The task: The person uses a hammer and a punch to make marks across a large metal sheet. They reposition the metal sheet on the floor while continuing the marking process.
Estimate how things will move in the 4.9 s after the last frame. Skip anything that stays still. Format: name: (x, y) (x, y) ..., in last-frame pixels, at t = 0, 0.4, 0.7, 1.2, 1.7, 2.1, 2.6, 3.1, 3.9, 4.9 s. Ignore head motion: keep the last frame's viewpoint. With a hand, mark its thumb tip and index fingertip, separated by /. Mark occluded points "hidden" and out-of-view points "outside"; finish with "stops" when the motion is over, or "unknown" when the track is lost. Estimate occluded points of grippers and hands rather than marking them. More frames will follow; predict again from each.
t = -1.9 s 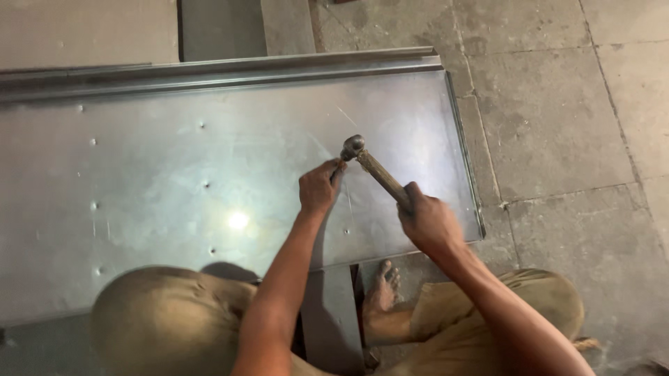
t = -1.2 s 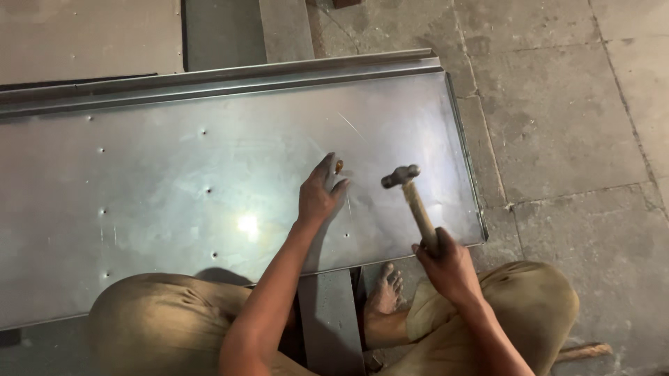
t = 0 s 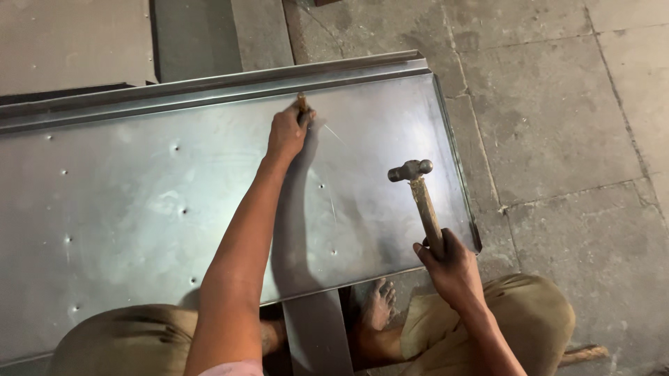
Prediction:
ball-peen hammer with wooden handle: (423, 203) (460, 143) (537, 120) (550, 83) (537, 43) (369, 99) (485, 141) (494, 173) (343, 211) (350, 204)
small brass-coloured punch: (303, 108) (306, 105) (314, 109) (314, 112) (313, 116) (309, 121) (305, 107) (297, 104) (26, 328) (280, 231)
large grey metal sheet with folded edge: (230, 201) (230, 201) (230, 201) (230, 201) (230, 201) (230, 201) (230, 201) (222, 208) (129, 210) (123, 214)
left hand: (313, 112)/(311, 112) (314, 117)/(313, 118) (320, 119)/(316, 119) (321, 118)/(317, 118) (318, 120)/(315, 120) (314, 126)/(304, 106) (322, 103)/(312, 111) (299, 73)/(299, 71) outside/(1, 302) (289, 229)/(286, 224)
right hand: (417, 246)/(430, 248) (446, 203)/(464, 204) (431, 127)/(437, 125) (530, 92)/(548, 87) (435, 111)/(450, 112) (381, 151)/(395, 141) (474, 187)/(479, 181) (474, 184)/(474, 193) (328, 232)/(346, 221) (328, 227)/(338, 224)

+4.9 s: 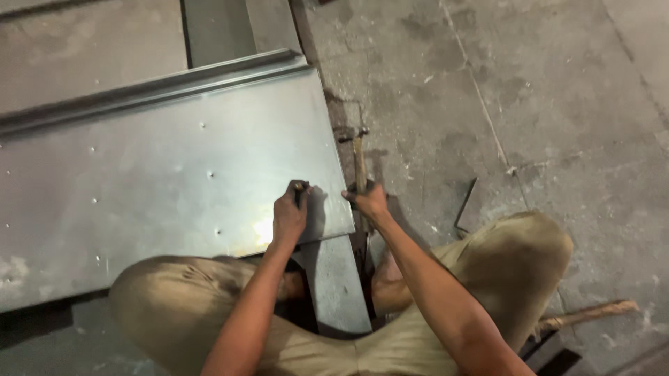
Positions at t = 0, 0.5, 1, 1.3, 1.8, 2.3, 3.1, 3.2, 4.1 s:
ball-peen hammer with wooden handle: (360, 167) (360, 162) (391, 160) (540, 218) (581, 215) (439, 206) (353, 270) stops
small brass-coloured punch: (299, 190) (312, 191) (338, 189) (346, 199) (348, 202) (348, 201) (351, 203) (350, 209) (342, 195)
large grey metal sheet with folded edge: (172, 183) (178, 178) (190, 174) stops
left hand: (307, 190)/(304, 186) (323, 193)/(323, 192) (344, 196)/(342, 192) (349, 199)/(348, 193) (350, 204)/(349, 198) (350, 204)/(349, 198) (316, 194)/(314, 177) (316, 193)/(313, 176) (313, 190)/(311, 176)
right hand: (343, 194)/(352, 192) (344, 193)/(352, 187) (397, 200)/(408, 198) (550, 210)/(538, 207) (490, 223)/(492, 235) (424, 227)/(437, 224) (369, 224)/(366, 204) (349, 214)/(348, 204) (337, 191)/(341, 186)

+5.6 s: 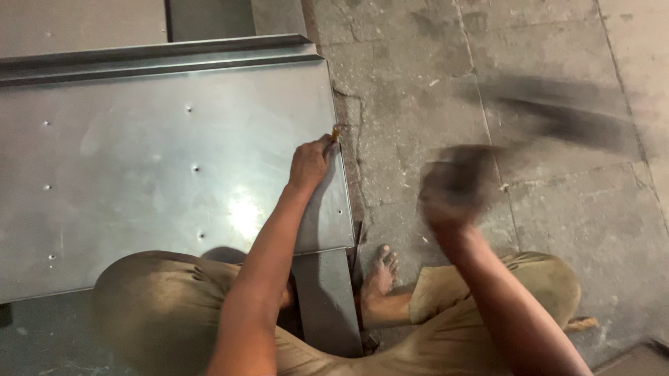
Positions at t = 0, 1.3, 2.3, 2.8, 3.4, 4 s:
ball-peen hammer with wooden handle: (523, 141) (372, 142) (378, 213) (378, 213) (378, 213) (388, 235)
small brass-coloured punch: (333, 139) (329, 142) (337, 145) (313, 135) (364, 120) (301, 59)
left hand: (333, 144)/(333, 140) (330, 146)/(328, 139) (308, 146)/(301, 126) (300, 135)/(294, 113) (299, 133)/(298, 115) (310, 67)/(310, 62)
right hand: (423, 158)/(434, 148) (398, 168)/(405, 168) (366, 171)/(373, 144) (317, 132)/(318, 130) (365, 112)/(371, 107) (393, 247)/(392, 227)

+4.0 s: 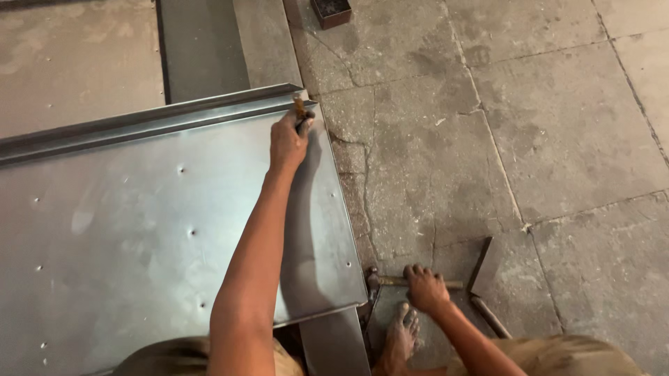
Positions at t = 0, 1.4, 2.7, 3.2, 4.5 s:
ball-peen hammer with wooden handle: (406, 281) (561, 92) (403, 262) (403, 262) (393, 245)
small brass-coloured punch: (300, 109) (324, 118) (324, 120) (327, 118) hidden
left hand: (310, 117)/(309, 111) (327, 123)/(324, 122) (298, 164)/(277, 148) stops
right hand: (411, 293)/(409, 270) (552, 81)/(567, 50) (376, 175)/(385, 150) (315, 102)/(318, 101) (391, 241)/(403, 233)

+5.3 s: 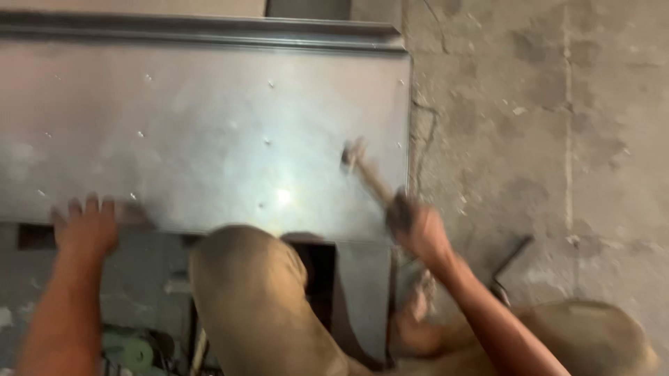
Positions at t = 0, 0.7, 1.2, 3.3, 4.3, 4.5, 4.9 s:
ball-peen hammer with wooden handle: (373, 185) (361, 250) outside outside outside outside outside
large grey metal sheet with folded edge: (204, 131) (220, 148) outside outside outside outside outside
left hand: (111, 215)/(109, 195) (97, 246)/(96, 239) (167, 174)/(157, 166) outside outside outside outside
right hand: (390, 215)/(393, 209) (393, 274)/(387, 258) outside outside outside outside outside

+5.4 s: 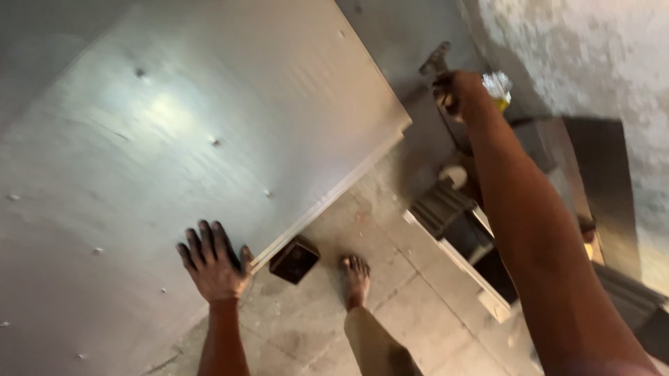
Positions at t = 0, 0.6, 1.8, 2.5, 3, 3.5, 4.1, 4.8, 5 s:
ball-peen hammer with wooden handle: (443, 79) (424, 27) (372, 169) (302, 213) (314, 199) (289, 195) (238, 241) (224, 272) (230, 272)
large grey metal sheet with folded edge: (178, 157) (179, 157) (157, 222) (162, 239) (160, 243) (157, 266) (135, 273) stops
left hand: (243, 244)/(215, 222) (243, 246)/(216, 225) (252, 239)/(218, 214) (256, 238)/(220, 210) (257, 238)/(221, 209) (252, 232)/(217, 209) (154, 280)/(115, 268) stops
right hand: (439, 66)/(429, 66) (409, 55)/(418, 48) (343, 175)/(351, 169) (311, 237)/(323, 233) (316, 230)/(330, 231) (275, 227)/(288, 230) (251, 269)/(264, 266) (234, 296)/(248, 287) (229, 296)/(244, 289)

